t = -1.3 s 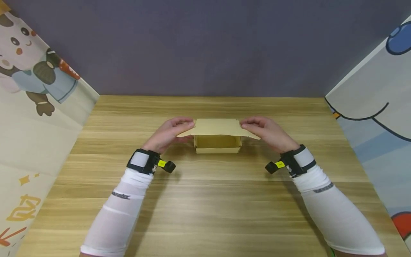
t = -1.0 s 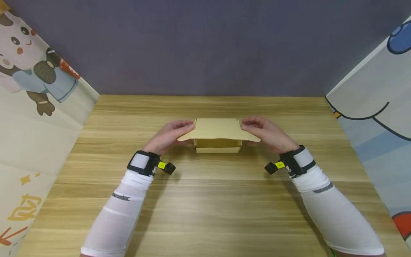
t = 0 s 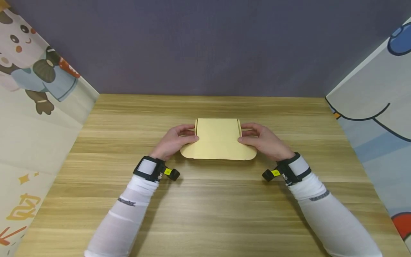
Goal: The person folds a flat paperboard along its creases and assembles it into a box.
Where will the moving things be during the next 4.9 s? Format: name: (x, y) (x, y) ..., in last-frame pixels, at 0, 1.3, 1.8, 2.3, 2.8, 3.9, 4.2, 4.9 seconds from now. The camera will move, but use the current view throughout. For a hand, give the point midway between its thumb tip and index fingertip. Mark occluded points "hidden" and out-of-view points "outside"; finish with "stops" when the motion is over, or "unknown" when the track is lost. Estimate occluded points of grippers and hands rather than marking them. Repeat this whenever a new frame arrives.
yellow cardboard box: (218, 138) (219, 139) (219, 133) (220, 131) (220, 134) (218, 129) (218, 129) (218, 133)
left hand: (198, 133) (197, 138) (194, 126) (193, 120) (188, 119) (191, 126) (190, 121) (192, 117)
right hand: (241, 133) (244, 138) (248, 127) (253, 116) (251, 113) (246, 116) stops

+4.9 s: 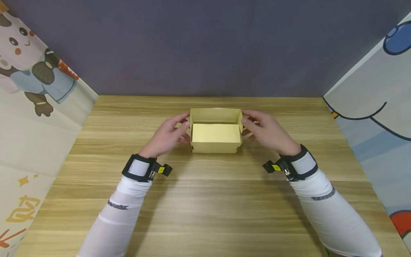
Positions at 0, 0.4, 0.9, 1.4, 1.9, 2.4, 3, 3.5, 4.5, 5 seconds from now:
left hand: (191, 118) (192, 118) (192, 120) (194, 123) (194, 116) (194, 118) (193, 127) (193, 135) stops
right hand: (243, 115) (243, 115) (243, 119) (242, 124) (243, 119) (243, 120) (242, 123) (241, 131) (241, 132) (240, 135)

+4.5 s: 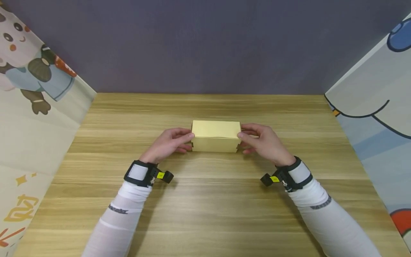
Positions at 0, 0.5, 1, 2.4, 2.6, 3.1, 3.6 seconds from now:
yellow cardboard box: (216, 136) (216, 136) (217, 127) (215, 136) stops
left hand: (193, 134) (194, 136) (192, 121) (195, 129) stops
right hand: (241, 131) (240, 134) (245, 121) (237, 130) stops

